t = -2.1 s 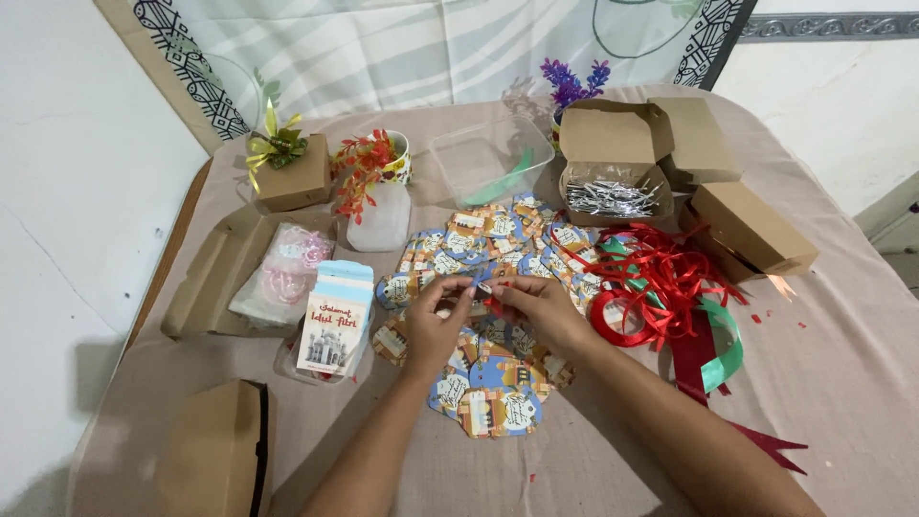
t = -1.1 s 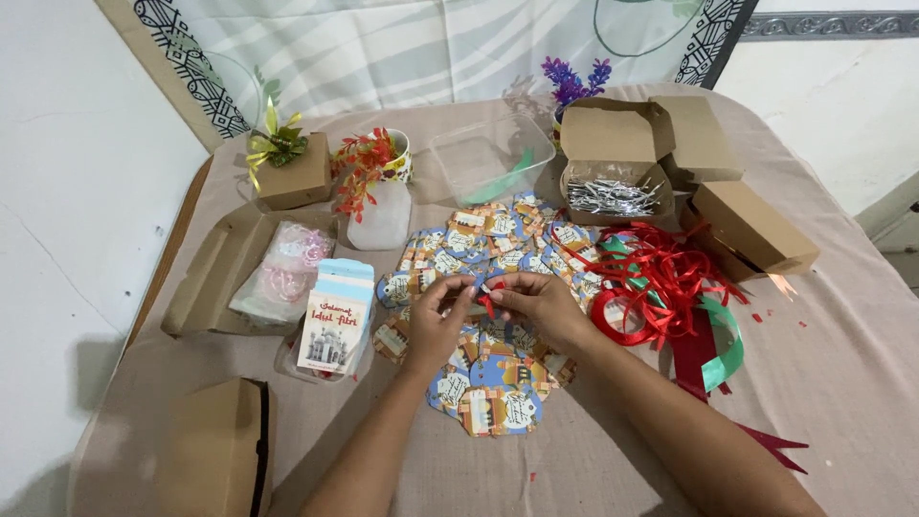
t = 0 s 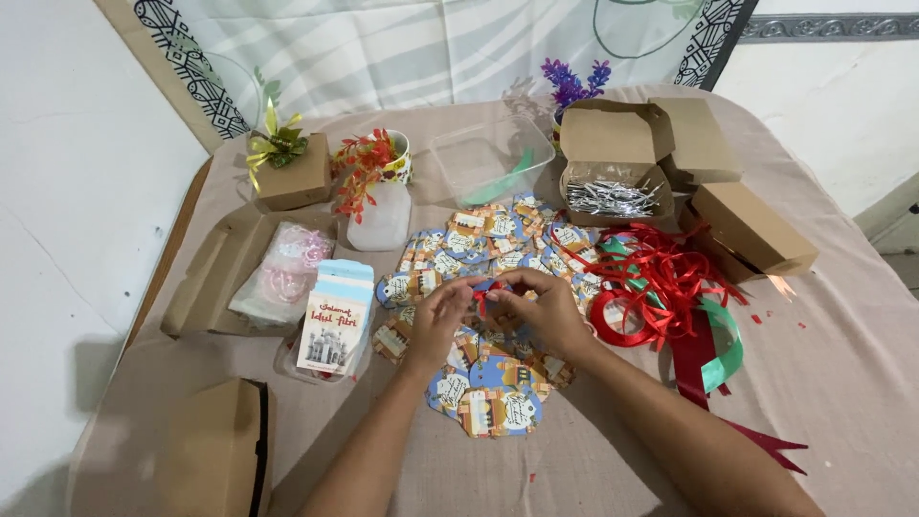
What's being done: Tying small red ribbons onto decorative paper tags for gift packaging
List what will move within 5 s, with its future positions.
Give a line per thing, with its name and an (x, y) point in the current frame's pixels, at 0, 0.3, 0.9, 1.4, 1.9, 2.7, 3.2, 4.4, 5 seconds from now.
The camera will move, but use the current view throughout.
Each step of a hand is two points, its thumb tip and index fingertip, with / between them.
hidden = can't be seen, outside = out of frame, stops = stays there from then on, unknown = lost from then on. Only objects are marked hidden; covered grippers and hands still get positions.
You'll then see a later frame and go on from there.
right hand: (481, 298)/(481, 283) (490, 290)/(488, 286) (493, 288)/(489, 286) (490, 287)/(484, 282) (496, 296)/(488, 267) (491, 296)/(488, 280) (492, 295)/(486, 283) stops

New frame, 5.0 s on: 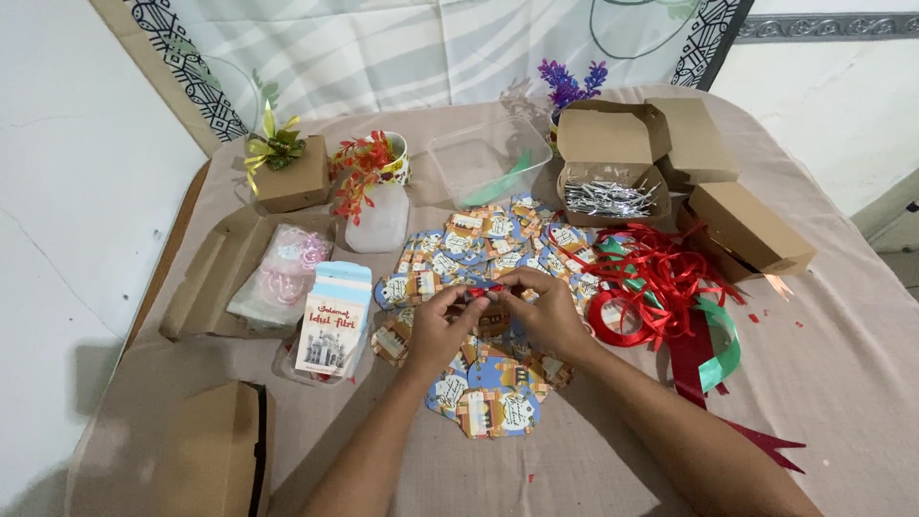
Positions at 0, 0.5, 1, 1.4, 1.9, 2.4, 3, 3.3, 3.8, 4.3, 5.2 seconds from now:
left hand: (485, 299)/(482, 294) (479, 299)/(479, 289) (484, 301)/(486, 292) (489, 306)/(486, 294) (482, 302)/(480, 302) (481, 300)/(479, 306) (478, 297)/(474, 292) (470, 290)/(472, 296) (470, 293)/(470, 293) (467, 289)/(471, 292) (463, 288)/(460, 279)
right hand: (493, 290)/(489, 283) (492, 289)/(488, 277) (493, 291)/(487, 281) (496, 288)/(489, 284) (490, 290)/(487, 277) (496, 283)/(493, 270) (491, 295)/(486, 282) (484, 315)/(485, 297) (491, 313)/(486, 310) (491, 307)/(486, 304) (490, 303)/(484, 300)

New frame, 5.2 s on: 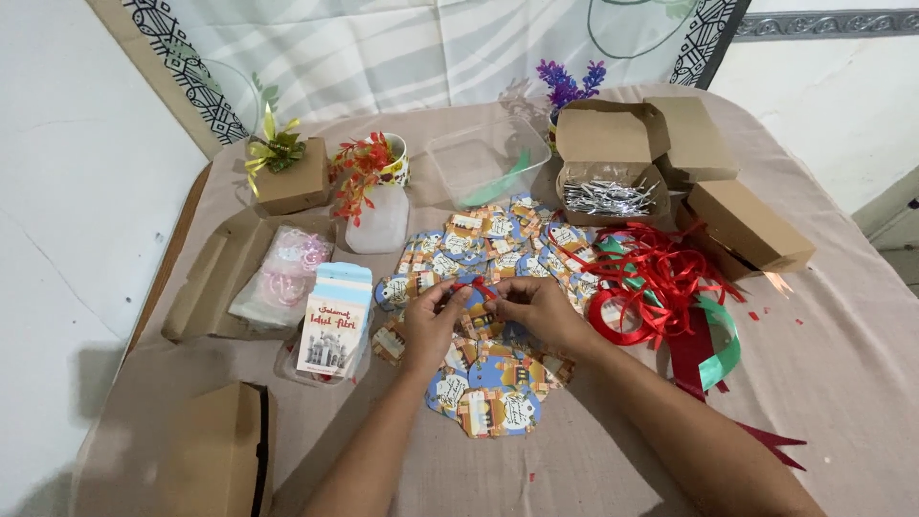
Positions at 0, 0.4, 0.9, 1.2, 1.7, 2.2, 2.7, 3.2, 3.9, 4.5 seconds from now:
blue and orange paper tag: (478, 310) (481, 296) (484, 295) (484, 293) (523, 215) (522, 168) (518, 179) (473, 131) (457, 146) (458, 152)
small red ribbon bow: (474, 286) (478, 276) (481, 275) (485, 272) (535, 191) (522, 146) (511, 159) (473, 113) (456, 131) (456, 135)
left hand: (464, 288)/(460, 279) (487, 297)/(477, 289) (485, 298)/(462, 284) (493, 301)/(464, 282) (498, 317)/(479, 284) (499, 319)/(486, 294) stops
right hand: (491, 302)/(484, 300) (491, 296)/(490, 294) (506, 279)/(499, 275) (512, 278)/(503, 275) (558, 207)/(551, 207) (541, 142)/(538, 151) (529, 151)/(530, 160) (499, 114)/(496, 115) (473, 128)/(474, 138) (478, 137)/(477, 150)

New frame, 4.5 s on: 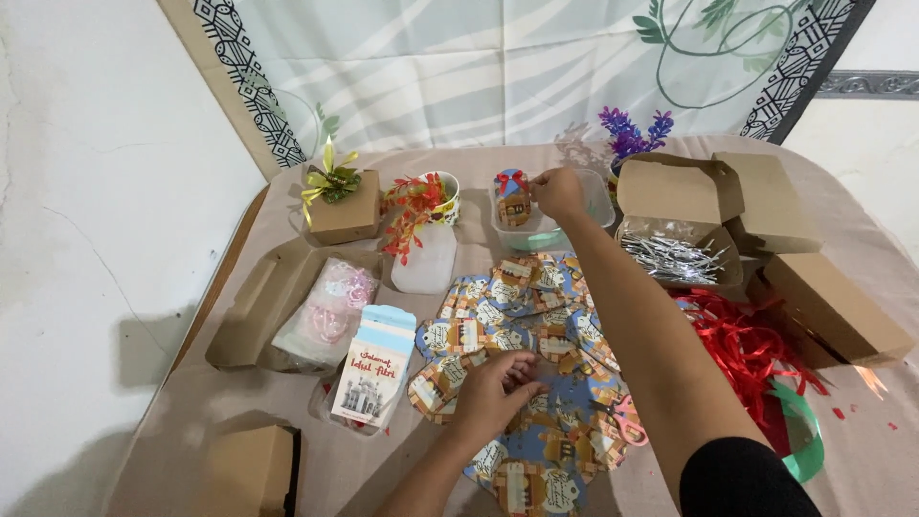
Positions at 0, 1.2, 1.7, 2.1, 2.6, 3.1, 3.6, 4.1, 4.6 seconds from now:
thin red ribbon strip: hidden hidden hidden hidden (621, 313) (644, 328) (616, 312) (556, 322) (547, 329)
left hand: (542, 386)/(538, 358) (543, 380)/(537, 356) (541, 371)/(541, 359) (537, 369)/(537, 359) (536, 373)/(538, 361) (533, 372)/(539, 361) (534, 367)/(537, 357) (552, 381)/(551, 365) (536, 362)/(544, 365)
right hand: (533, 183)/(531, 195) (547, 180)/(548, 177) (536, 300)/(530, 289) (655, 289)/(656, 279) (621, 322)/(627, 310) (667, 335)/(660, 330) (614, 305)/(613, 292) (551, 312)/(552, 305) (569, 302)/(564, 300)

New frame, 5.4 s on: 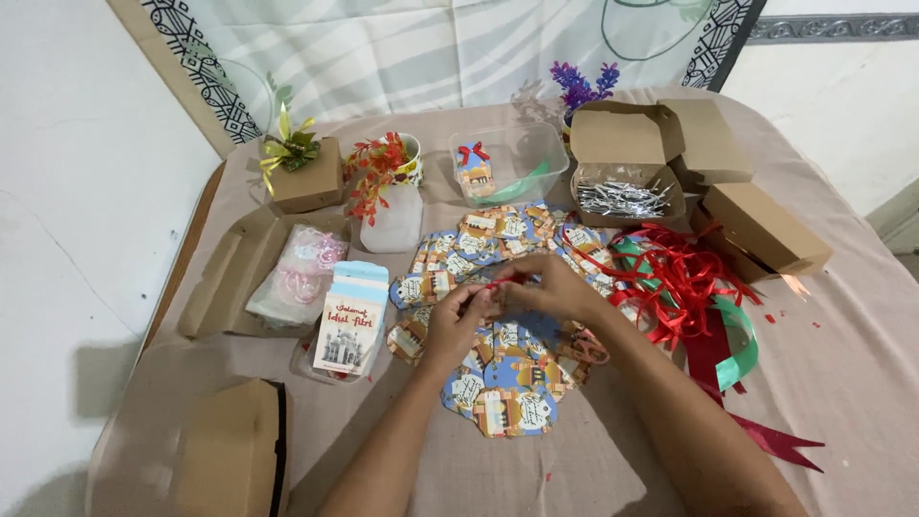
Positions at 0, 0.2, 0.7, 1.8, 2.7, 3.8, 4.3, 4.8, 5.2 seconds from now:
thin red ribbon strip: (497, 283) (496, 274) (495, 267) (480, 259) (476, 276) (470, 274) (474, 278) (483, 278) (481, 277)
left hand: (486, 291)/(495, 288) (476, 286)/(488, 283) (471, 280)/(482, 277) (475, 284)/(476, 291) (478, 281)/(480, 279) (479, 284)/(475, 287) (478, 286)/(463, 272) (484, 287)/(475, 279) (484, 291)/(485, 294)
right hand: (496, 290)/(491, 282) (521, 267)/(513, 275) (530, 250)/(525, 276) (508, 260)/(507, 258) (487, 277)/(482, 271) (486, 284)/(480, 284) (490, 280)/(485, 282) stops

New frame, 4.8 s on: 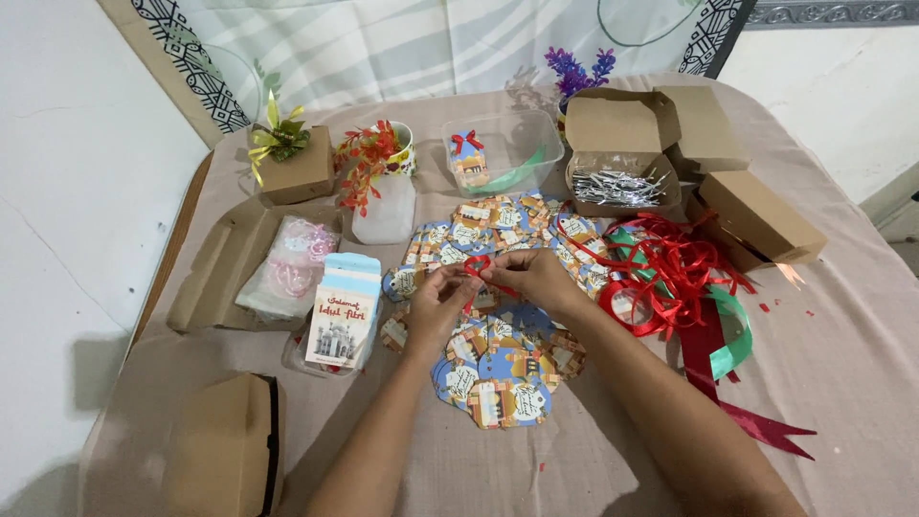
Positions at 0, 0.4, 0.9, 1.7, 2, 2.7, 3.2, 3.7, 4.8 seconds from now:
left hand: (478, 279)/(469, 271) (478, 282)/(479, 286) (474, 279)/(475, 285) (479, 285)/(479, 290) (480, 286)/(480, 292) (475, 281)/(477, 285) (472, 282)/(477, 279) (468, 274)/(474, 276) (479, 285)/(482, 286)
right hand: (486, 271)/(483, 274) (486, 274)/(482, 271) (484, 279)/(477, 265) (490, 257)/(482, 255) (491, 271)/(489, 268) (483, 271)/(479, 270) stops

